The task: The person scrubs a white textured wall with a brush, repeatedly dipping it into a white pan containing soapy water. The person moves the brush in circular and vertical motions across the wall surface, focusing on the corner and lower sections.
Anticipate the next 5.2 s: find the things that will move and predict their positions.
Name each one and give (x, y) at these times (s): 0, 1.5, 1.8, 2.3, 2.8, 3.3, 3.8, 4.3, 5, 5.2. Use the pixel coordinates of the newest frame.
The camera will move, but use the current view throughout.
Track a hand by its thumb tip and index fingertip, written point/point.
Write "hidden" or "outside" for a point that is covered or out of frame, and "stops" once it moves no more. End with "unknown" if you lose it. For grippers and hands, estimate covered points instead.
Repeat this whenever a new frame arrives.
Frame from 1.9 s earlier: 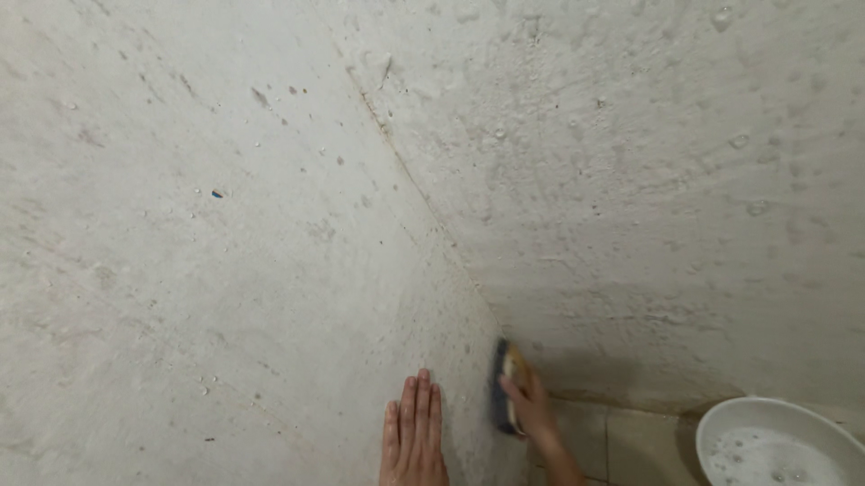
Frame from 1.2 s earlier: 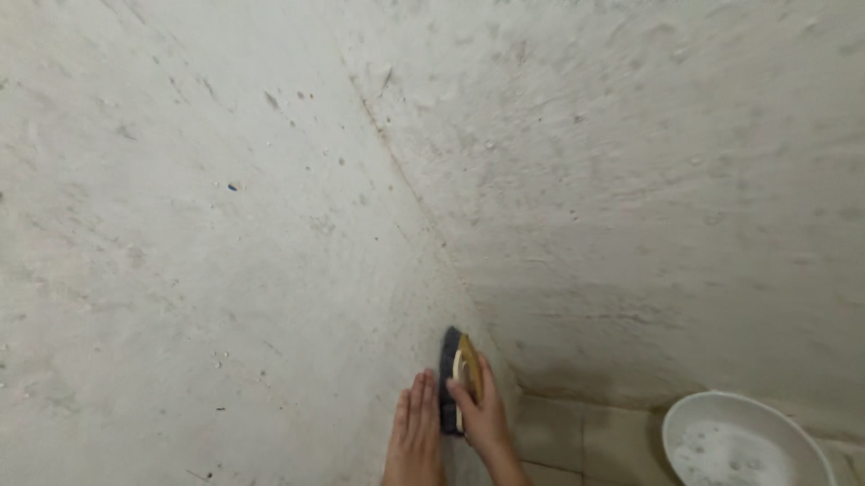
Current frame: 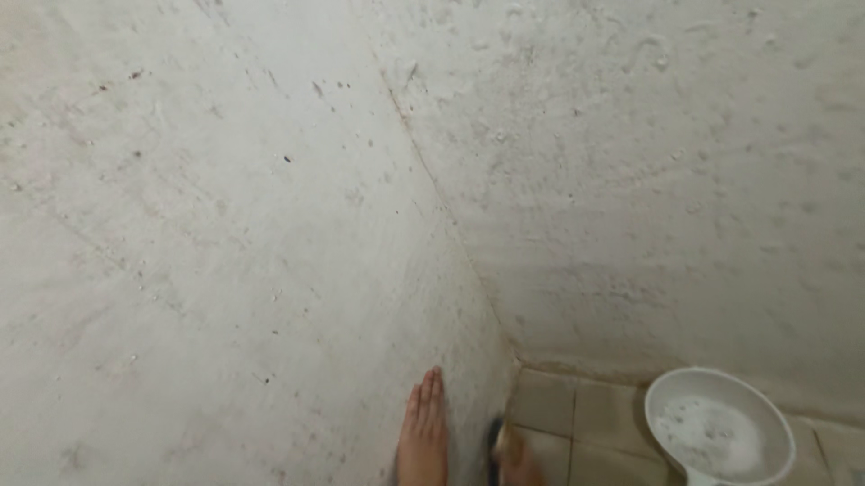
yellow scrub brush with dark bristles: (501, 450) (485, 321) (471, 336) (479, 345) (469, 387) outside outside outside outside outside
left hand: (443, 427)/(439, 381) (469, 434)/(459, 399) (435, 452)/(427, 406) (430, 449)/(422, 403) (443, 459)/(441, 409) (438, 464)/(439, 414) (437, 478)/(435, 427) outside/(416, 455) outside/(420, 464) outside/(421, 459)
right hand: (503, 421)/(517, 419) (479, 330)/(502, 298) (464, 347)/(489, 314) (473, 349)/(495, 320) (464, 402)/(488, 370) outside/(528, 461) outside/(522, 482) outside outside/(498, 463) outside/(502, 464)

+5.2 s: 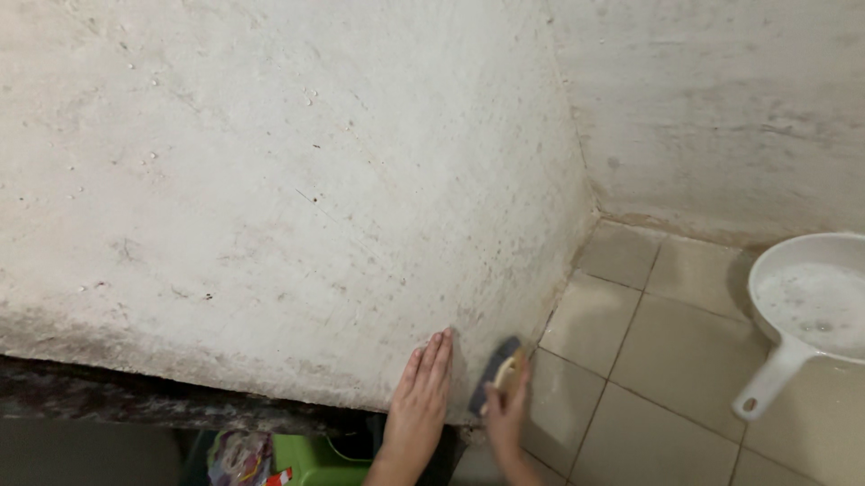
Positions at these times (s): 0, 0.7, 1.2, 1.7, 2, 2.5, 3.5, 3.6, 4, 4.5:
yellow scrub brush with dark bristles: (501, 374) (508, 374) (504, 374) (506, 379) (505, 380) (473, 392) (518, 393) (525, 379) (507, 403) (479, 398)
left hand: (439, 395)/(443, 344) (435, 394)/(439, 346) (436, 397)/(439, 347) (440, 397)/(442, 351) (441, 394)/(445, 346) (443, 397)/(447, 350) (429, 393)/(439, 348) (428, 396)/(437, 351) (427, 399)/(438, 352) (419, 396)/(435, 353)
right hand: (488, 385)/(524, 357) (494, 375)/(531, 351) (489, 378)/(528, 354) (489, 384)/(527, 358) (492, 391)/(529, 365) (456, 414)/(492, 382) (509, 394)/(539, 371) (517, 384)/(548, 359) (499, 410)/(531, 378) (463, 412)/(504, 381)

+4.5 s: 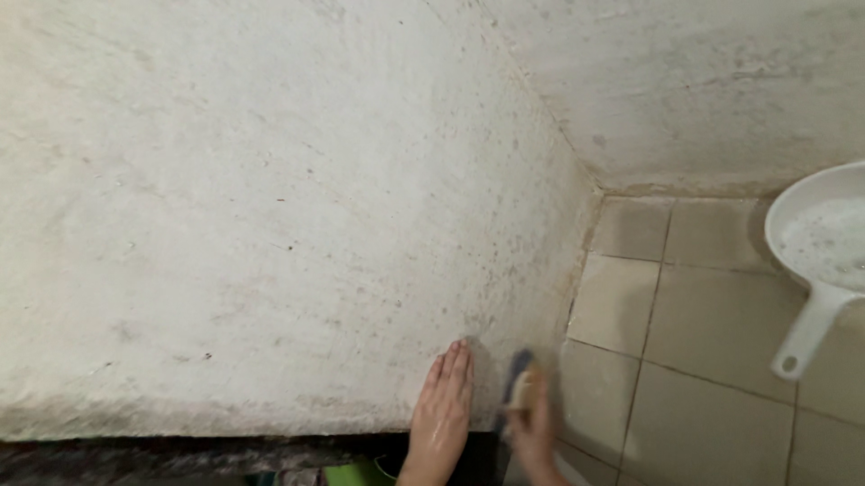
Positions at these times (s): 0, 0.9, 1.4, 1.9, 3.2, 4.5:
yellow scrub brush with dark bristles: (520, 390) (470, 393) (462, 399) (459, 402) (487, 372) (471, 366)
left hand: (457, 395)/(464, 352) (389, 377)/(399, 326) (393, 375)/(403, 323) (394, 369)/(404, 320) (401, 372)/(410, 322) (406, 369)/(412, 324)
right hand: (507, 406)/(542, 370) (474, 424)/(483, 385) (473, 430)/(475, 394) (466, 415)/(463, 397) (486, 396)/(498, 354) (474, 396)/(488, 353)

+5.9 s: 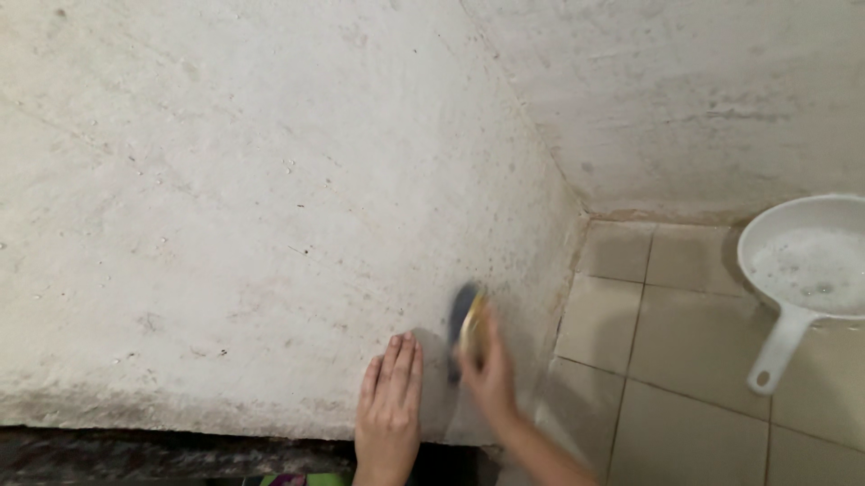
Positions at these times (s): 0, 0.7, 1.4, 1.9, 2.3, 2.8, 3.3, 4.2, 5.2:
yellow scrub brush with dark bristles: (469, 329) (483, 304) (499, 292) (481, 277) (440, 359) (454, 356) (478, 342) (499, 294) (493, 336)
left hand: (409, 387)/(411, 342) (414, 382)/(415, 337) (409, 376)/(402, 333) (422, 368)/(399, 317) (403, 350)/(379, 313) (402, 342)/(383, 304) (377, 352)/(379, 305) (441, 352)/(435, 309) (440, 360)/(442, 310)
right hand: (459, 346)/(491, 309) (475, 325)/(502, 286) (485, 305)/(517, 263) (473, 300)/(499, 255) (447, 386)/(454, 338) (456, 384)/(464, 338) (466, 363)/(486, 318) (487, 306)/(519, 265) (484, 347)/(517, 306)

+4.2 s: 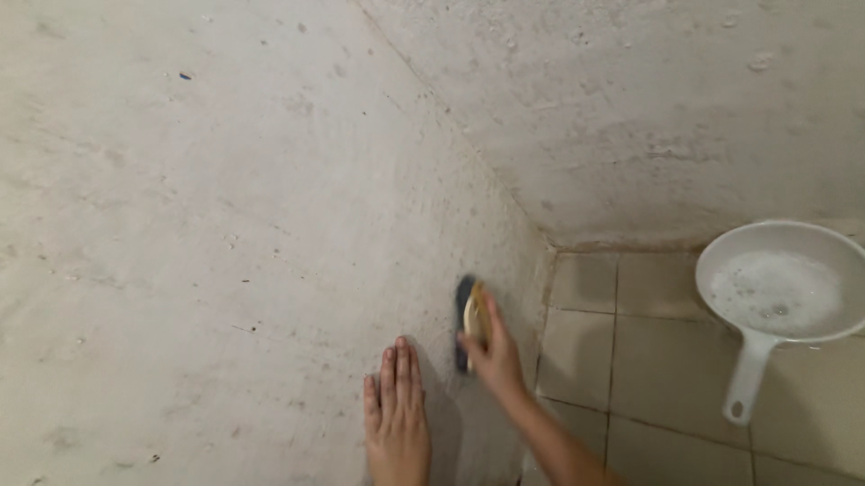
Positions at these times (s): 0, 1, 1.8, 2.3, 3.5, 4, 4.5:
yellow scrub brush with dark bristles: (472, 321) (471, 364) (454, 320) (458, 333) (464, 343) (504, 333) (501, 297)
left hand: (416, 390)/(405, 347) (417, 398)/(413, 346) (427, 398)/(421, 349) (426, 395)/(418, 347) (431, 390)/(423, 348) (439, 394)/(432, 353) (440, 392)/(434, 358)
right hand: (461, 334)/(488, 289) (463, 377)/(493, 329) (446, 330)/(473, 290) (447, 342)/(475, 295) (454, 351)/(483, 311) (493, 327)/(521, 301) (495, 293)/(520, 267)

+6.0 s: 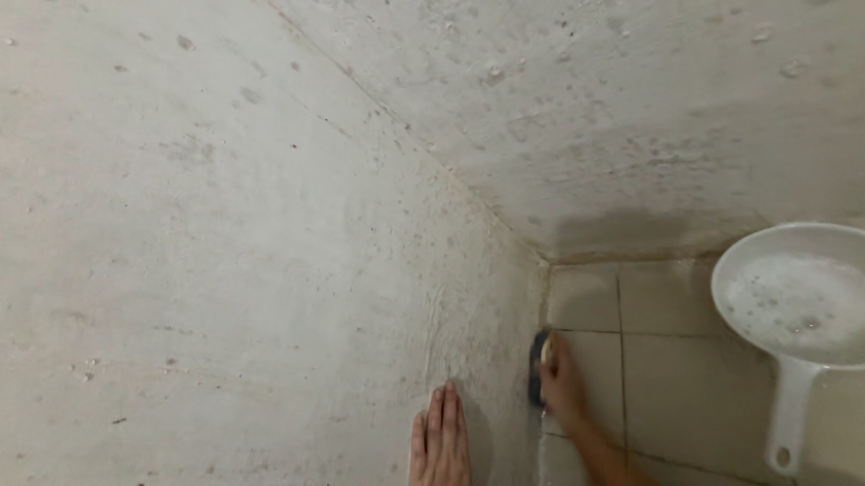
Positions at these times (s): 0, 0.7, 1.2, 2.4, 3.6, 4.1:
yellow scrub brush with dark bristles: (543, 366) (536, 447) (567, 365) (525, 264) (452, 263) (458, 298)
left hand: (459, 438)/(449, 398) (468, 433)/(459, 389) (477, 427)/(471, 400) (491, 445)/(475, 406) (429, 444)/(417, 401) (403, 464)/(394, 425)
right hand: (542, 371)/(556, 344) (539, 457)/(550, 422) (559, 353)/(576, 330) (518, 263)/(538, 231) (442, 271)/(461, 216) (441, 301)/(463, 246)

